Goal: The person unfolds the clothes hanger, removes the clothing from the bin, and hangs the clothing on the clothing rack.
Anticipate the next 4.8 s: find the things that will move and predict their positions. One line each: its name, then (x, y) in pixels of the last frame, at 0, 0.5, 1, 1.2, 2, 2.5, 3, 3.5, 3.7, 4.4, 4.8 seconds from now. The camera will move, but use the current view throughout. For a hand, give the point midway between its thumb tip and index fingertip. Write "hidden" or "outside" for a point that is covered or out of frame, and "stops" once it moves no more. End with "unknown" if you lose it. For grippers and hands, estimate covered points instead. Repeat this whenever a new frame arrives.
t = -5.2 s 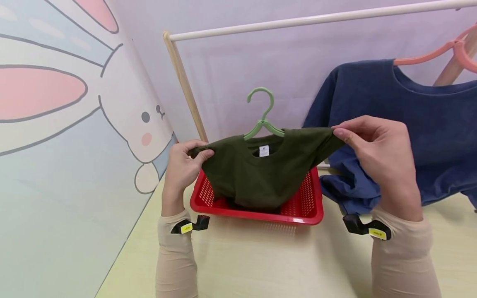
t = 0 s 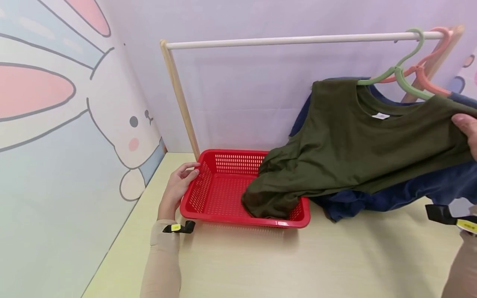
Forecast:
olive green T-shirt: hidden hidden (357, 146) (357, 146) (357, 146) (356, 144) (354, 144) (358, 139) (361, 137) (356, 140) (356, 141)

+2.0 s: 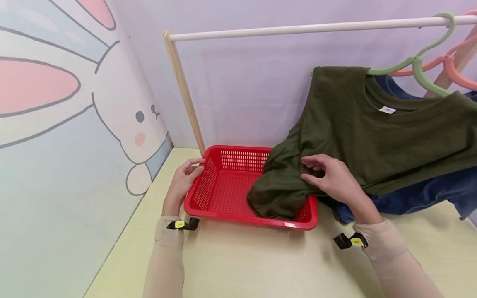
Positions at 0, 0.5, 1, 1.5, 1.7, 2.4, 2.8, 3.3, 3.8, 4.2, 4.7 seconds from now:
right hand: (304, 170) (305, 174) (308, 175) (333, 159) (349, 154) (379, 148) (382, 141) (375, 139) (317, 158) (301, 171) (303, 176)

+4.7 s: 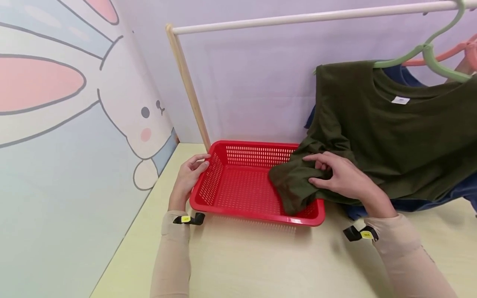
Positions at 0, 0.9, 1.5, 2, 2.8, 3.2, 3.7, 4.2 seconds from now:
right hand: (309, 172) (314, 175) (344, 157) (389, 143) (412, 135) (410, 131) (417, 128) (422, 126)

